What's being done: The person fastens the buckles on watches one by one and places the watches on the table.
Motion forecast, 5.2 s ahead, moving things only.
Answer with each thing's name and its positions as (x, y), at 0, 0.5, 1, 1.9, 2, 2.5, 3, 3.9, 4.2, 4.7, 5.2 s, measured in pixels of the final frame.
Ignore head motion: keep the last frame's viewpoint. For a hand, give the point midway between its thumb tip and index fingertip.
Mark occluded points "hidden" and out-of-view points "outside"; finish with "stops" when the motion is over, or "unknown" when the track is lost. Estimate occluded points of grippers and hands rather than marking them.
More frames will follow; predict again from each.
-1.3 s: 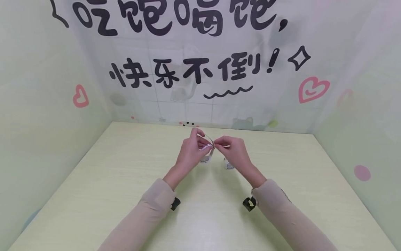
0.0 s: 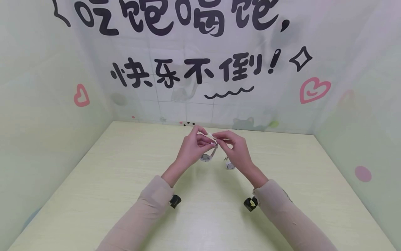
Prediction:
right hand: (210, 138) (211, 140) (212, 141) (214, 141) (214, 141) (213, 142) (210, 144) (207, 147) (208, 144) (208, 144) (203, 147)

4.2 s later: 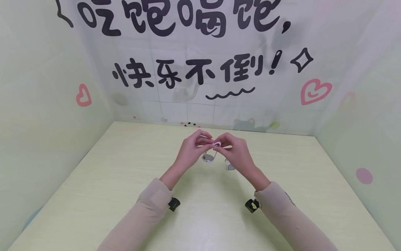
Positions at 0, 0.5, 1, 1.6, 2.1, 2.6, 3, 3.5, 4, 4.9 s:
white-strapped wristwatch: (211, 154) (211, 152) (211, 152) (210, 151) (210, 153) (212, 153) (211, 153) (208, 152) (207, 150) (206, 147)
left hand: (207, 142) (207, 145) (204, 147) (199, 147) (202, 148) (202, 152) (201, 152) (200, 147) (201, 146) (198, 142)

